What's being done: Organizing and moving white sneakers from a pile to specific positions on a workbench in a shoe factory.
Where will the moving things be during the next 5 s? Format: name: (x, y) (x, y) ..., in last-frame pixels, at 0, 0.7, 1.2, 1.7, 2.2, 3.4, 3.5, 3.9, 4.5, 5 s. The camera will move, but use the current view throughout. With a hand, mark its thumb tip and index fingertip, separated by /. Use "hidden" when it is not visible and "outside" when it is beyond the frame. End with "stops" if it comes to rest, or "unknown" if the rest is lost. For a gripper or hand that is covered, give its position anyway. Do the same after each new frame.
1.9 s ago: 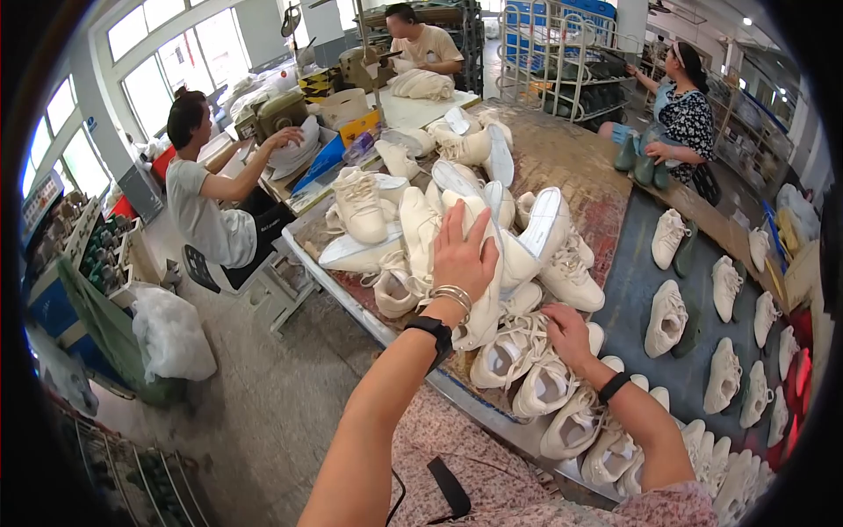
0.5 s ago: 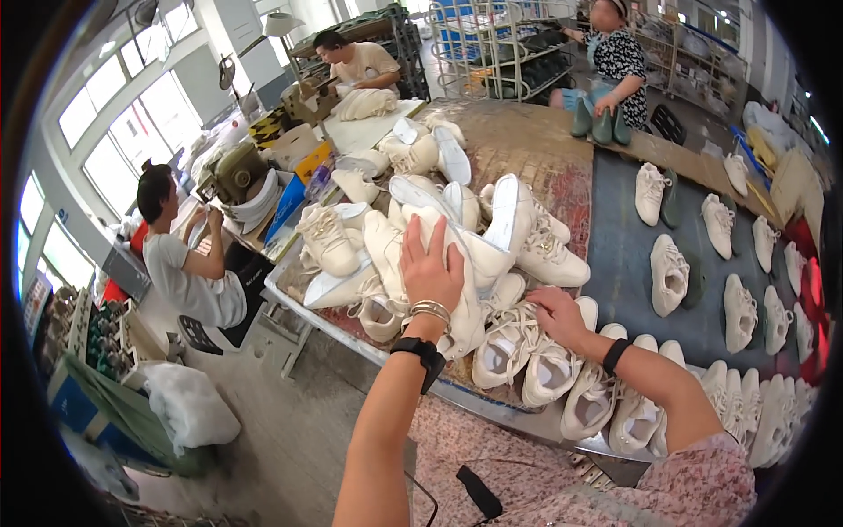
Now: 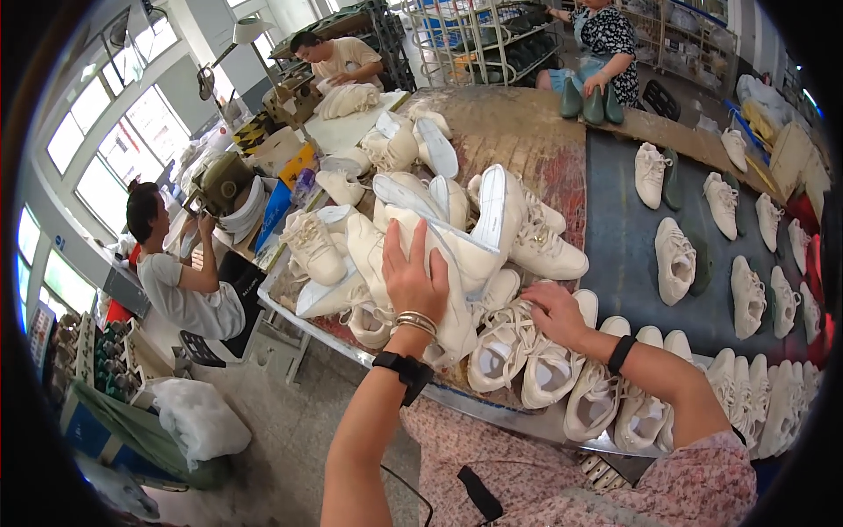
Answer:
right hand: (537, 309)/(526, 298) (537, 307)/(528, 296) (537, 307)/(528, 297) (534, 306)/(525, 296) (532, 307)/(523, 297) (566, 273)/(557, 263) (550, 278)/(539, 268) (543, 286)/(535, 276) (549, 283)/(541, 273) (556, 299)/(542, 290)

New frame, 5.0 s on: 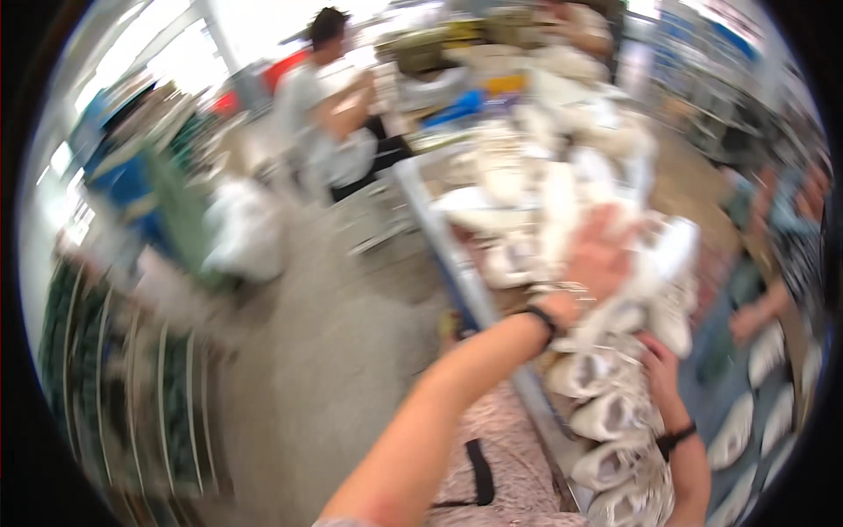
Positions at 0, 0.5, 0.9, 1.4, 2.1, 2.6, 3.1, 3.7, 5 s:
white lace-up sneaker: (641, 160) (641, 160) (639, 154) (721, 225) (750, 278) stops
white lace-up sneaker: (614, 138) (614, 138) (614, 138) (614, 138) (614, 138) (663, 139) (746, 327) (699, 348) hidden
left hand: (625, 258)/(636, 223) (612, 288)/(626, 253) (613, 305)/(623, 276) (587, 267)/(596, 233) (610, 281)/(623, 249) (613, 282)/(627, 249) (605, 250)/(620, 218) (604, 259)/(620, 225) (621, 291)/(634, 252)
right hand: (645, 357)/(640, 341) (677, 205)/(679, 199) (621, 195)/(641, 181) (717, 249)/(709, 246) (694, 199)/(702, 188) (686, 147)/(686, 147) (784, 306)/(773, 305) (724, 323)/(728, 314) (631, 110)/(625, 113)

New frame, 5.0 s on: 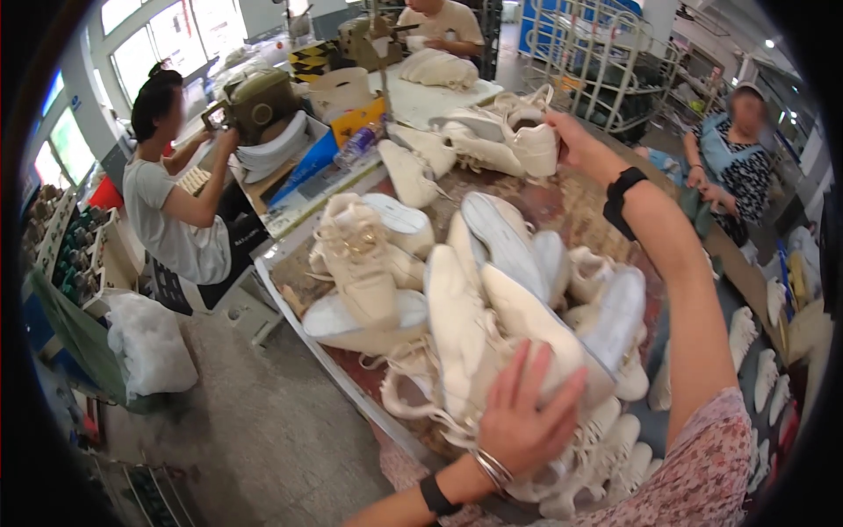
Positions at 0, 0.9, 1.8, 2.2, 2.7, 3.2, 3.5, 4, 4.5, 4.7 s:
white lace-up sneaker: (528, 136) (679, 276) (650, 262) stops
white lace-up sneaker: hidden (580, 179) (491, 146) (578, 162) (743, 268) (687, 293) (699, 288) stops
left hand: (566, 409)/(579, 369) (539, 392)/(553, 350) (567, 434)/(573, 406) (556, 412)/(565, 377) (544, 396)/(546, 353) (542, 395)/(540, 351) (534, 401)/(532, 356) (543, 382)/(557, 340) (567, 365)/(572, 324) (555, 364)/(562, 321)
right hand: (535, 123)/(527, 127) (685, 273)/(674, 266) (504, 171)/(518, 164) (576, 135)/(578, 138) (738, 220)/(729, 227) (664, 238)/(664, 241) (671, 253)/(669, 260) (640, 266)/(646, 272) (576, 217)/(562, 216) (571, 238)/(560, 235)

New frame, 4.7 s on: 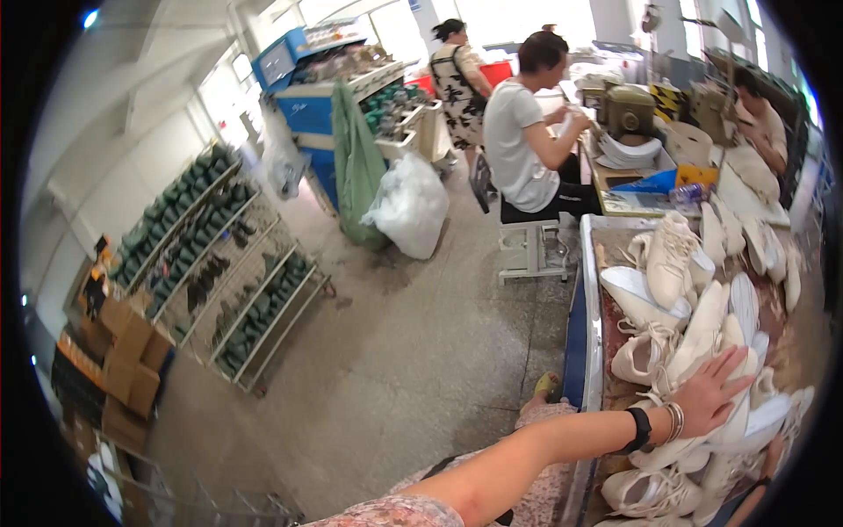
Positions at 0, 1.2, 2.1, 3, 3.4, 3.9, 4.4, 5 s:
left hand: (719, 407)/(745, 375) (724, 401)/(750, 375) (723, 392)/(746, 366) (716, 390)/(742, 364) (723, 389)/(747, 364) (717, 388)/(739, 361) (708, 388)/(731, 361) (705, 383)/(730, 357)
right hand: (766, 371)/(761, 365) (767, 451)/(762, 459) (769, 453)/(766, 463) (745, 465)/(757, 467) unknown

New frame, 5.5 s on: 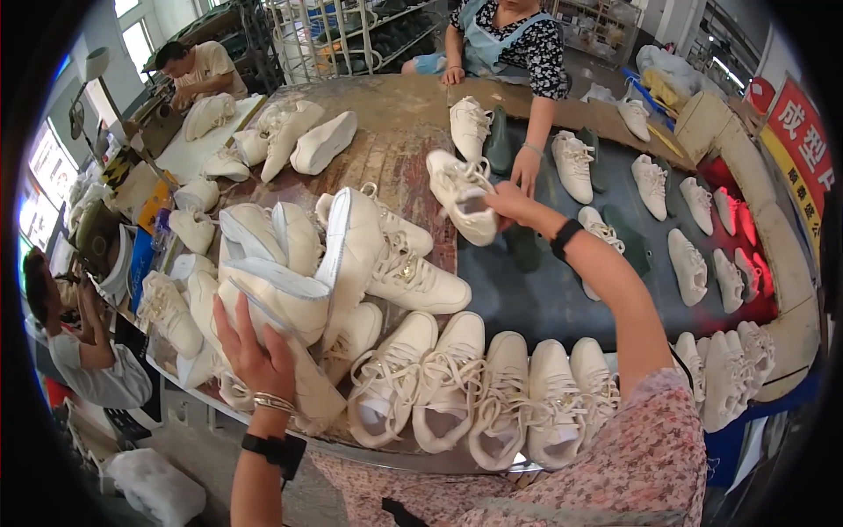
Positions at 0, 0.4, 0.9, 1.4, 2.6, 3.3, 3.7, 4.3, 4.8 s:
white lace-up sneaker: (462, 196) (486, 223) (527, 231) stops
white lace-up sneaker: (469, 128) (469, 128) (471, 126) (477, 133) (514, 151) stops
white lace-up sneaker: (324, 142) (324, 142) (324, 142) (324, 142) (411, 170) (433, 187) stops
left hand: (261, 329)/(238, 296) (265, 328)/(241, 294) (273, 350)/(248, 314) (275, 349)/(249, 311) (280, 333)/(257, 298) (274, 321)/(249, 289) (270, 323)/(246, 291) unknown
right hand: (478, 201)/(483, 205) (509, 229)/(514, 233) (485, 158)/(491, 132) (488, 168)/(480, 149) (436, 195)/(428, 181) (417, 244)/(416, 229) (409, 250)/(413, 243) stops

